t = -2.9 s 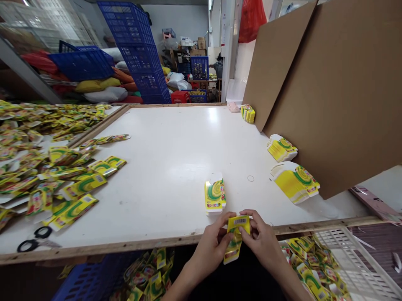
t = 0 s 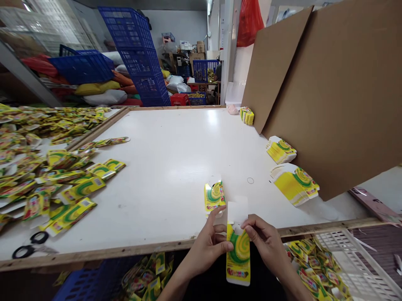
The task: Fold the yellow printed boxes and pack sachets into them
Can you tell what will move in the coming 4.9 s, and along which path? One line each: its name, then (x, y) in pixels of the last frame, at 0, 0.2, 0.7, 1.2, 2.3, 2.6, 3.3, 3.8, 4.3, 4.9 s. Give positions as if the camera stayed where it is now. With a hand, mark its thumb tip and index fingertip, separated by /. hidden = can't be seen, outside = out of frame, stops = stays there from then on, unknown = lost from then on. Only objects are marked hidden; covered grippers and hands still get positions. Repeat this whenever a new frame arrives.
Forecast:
yellow printed box: (238, 249) (237, 249) (234, 240) (233, 240) hidden hidden hidden hidden hidden hidden
yellow printed box: (214, 194) (214, 194) (214, 194) (214, 194) (238, 210) (234, 227) (231, 224) (238, 249) (234, 241) (236, 242)
left hand: (235, 247)/(229, 210) (236, 243)/(237, 219) (234, 237)/(236, 215) (230, 236)/(232, 214) (235, 248)/(246, 238) (226, 227)/(236, 215) (231, 221)/(231, 211) (238, 248)/(236, 229) (235, 238)/(235, 218) (234, 236)/(233, 214)
right hand: (245, 227)/(241, 228) (250, 224)/(240, 219) (239, 230)/(238, 218) (238, 228)/(236, 218) (249, 220)/(246, 220) (245, 226)/(242, 223) (239, 228)/(239, 234) (245, 228)/(243, 234) (246, 227)/(238, 218) (243, 223)/(238, 218)

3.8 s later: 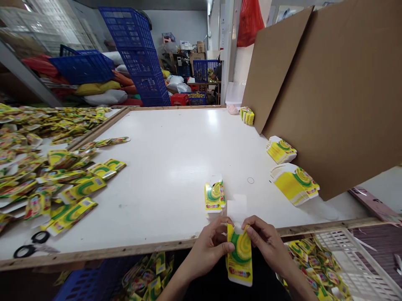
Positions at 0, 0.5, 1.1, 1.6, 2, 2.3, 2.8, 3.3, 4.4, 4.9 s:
yellow printed box: (239, 248) (235, 240) (236, 241) hidden hidden hidden hidden hidden hidden hidden
yellow printed box: (214, 193) (214, 193) (214, 193) (215, 193) (234, 211) (238, 225) (234, 233) (231, 228) (234, 238) (232, 237)
left hand: (238, 248)/(236, 228) (235, 237)/(235, 217) (234, 235)/(234, 214) (220, 215)/(221, 197) (223, 227)/(233, 222) (229, 228)/(230, 208) (232, 237)/(241, 222) (230, 230)/(217, 203) (232, 236)/(236, 218) (235, 236)/(235, 216)
right hand: (245, 228)/(243, 233) (246, 227)/(238, 218) (243, 222)/(238, 217) (279, 230)/(278, 227) (252, 219)/(246, 222) (252, 226)/(250, 221) (242, 232)/(238, 228) (240, 228)/(243, 206) (238, 231)/(237, 215) (239, 227)/(239, 212)

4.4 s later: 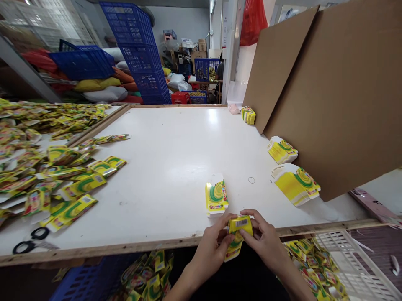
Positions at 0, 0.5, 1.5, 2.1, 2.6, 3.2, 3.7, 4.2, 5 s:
yellow printed box: (216, 193) (216, 193) (216, 193) (216, 192) (248, 211) (232, 233) (231, 225) (238, 253) (236, 240)
left hand: (234, 235)/(238, 217) (237, 235)/(237, 215) (239, 237)/(238, 216) (214, 209)/(221, 206) (244, 248)/(254, 237) (224, 245)/(240, 216) (230, 221)/(223, 204) (237, 248)/(232, 223) (234, 237)/(238, 217)
right hand: (240, 230)/(239, 215) (240, 226)/(240, 212) (246, 222)/(240, 213) (256, 233)/(254, 234) (258, 223)/(255, 220) (244, 229)/(240, 228) (238, 228)/(237, 230) (245, 229)/(243, 237) (239, 232)/(239, 217)

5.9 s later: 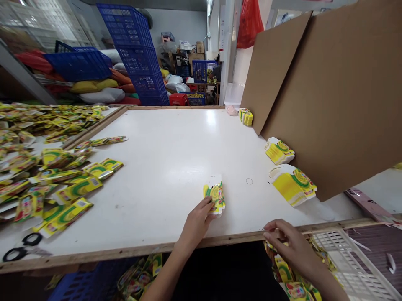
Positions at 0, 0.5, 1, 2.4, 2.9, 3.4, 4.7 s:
yellow printed box: (214, 196) (243, 211) (229, 234) (233, 244) (233, 244) (263, 250) hidden
yellow printed box: hidden (214, 197) (214, 197) (214, 197) (214, 197) (214, 197) (224, 231)
left hand: (213, 213)/(218, 202) (234, 247)/(247, 240) (225, 237)/(238, 221) (232, 239)/(233, 219) (233, 239)/(233, 216) (235, 233)/(237, 213) (219, 232)/(231, 215)
right hand: (267, 232)/(267, 232) (249, 219)/(244, 217) (239, 230)/(236, 228) (245, 229)/(237, 219) (237, 230)/(236, 217) (259, 227)/(256, 228) (234, 231)/(228, 229)

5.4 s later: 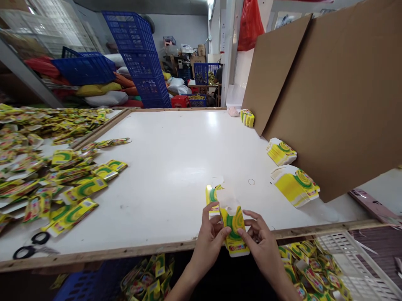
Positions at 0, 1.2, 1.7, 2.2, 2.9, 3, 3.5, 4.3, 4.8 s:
yellow printed box: (233, 226) (236, 241) (237, 242) hidden hidden hidden hidden hidden hidden
yellow printed box: (213, 196) (213, 196) (213, 196) (216, 196) (236, 236) (234, 234) (231, 232) (243, 250) (240, 238)
left hand: (232, 226)/(220, 203) (236, 237)/(239, 215) (237, 238)/(236, 217) (216, 212)/(221, 207) (229, 232)/(243, 220) (230, 232)/(241, 220) (232, 222)/(237, 221) (243, 252)/(238, 228) (238, 237)/(236, 216)
right hand: (240, 228)/(241, 214) (240, 231)/(239, 217) (244, 223)/(238, 216) (264, 234)/(263, 235) (244, 227)/(242, 226) (243, 229)/(241, 229) (236, 234)/(237, 228) (250, 227)/(248, 235) (246, 228)/(242, 218)

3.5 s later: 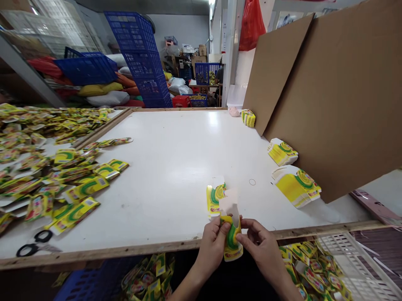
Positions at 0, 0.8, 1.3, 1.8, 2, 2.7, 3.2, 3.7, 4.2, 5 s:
yellow printed box: (231, 232) (244, 249) (240, 238) (241, 238) (239, 239) hidden hidden hidden hidden hidden
yellow printed box: (215, 196) (215, 196) (215, 196) (215, 196) (215, 196) (218, 195) (245, 216) (234, 230) (231, 224) (232, 223)
left hand: (232, 222)/(238, 221) (243, 252)/(238, 228) (239, 237)/(237, 216) (238, 240)/(240, 217) (238, 236)/(236, 214) (220, 213)/(225, 207) (235, 232)/(232, 210) (232, 227)/(238, 217) (237, 228)/(233, 210) (237, 231)/(239, 218)
right hand: (237, 234)/(237, 228) (250, 227)/(249, 235) (247, 228)/(243, 218) (244, 229)/(246, 217) (246, 225)/(244, 216) (263, 227)/(261, 230) (254, 221)/(251, 215) (241, 231)/(237, 228) (240, 225)/(240, 216) (239, 223)/(237, 215)

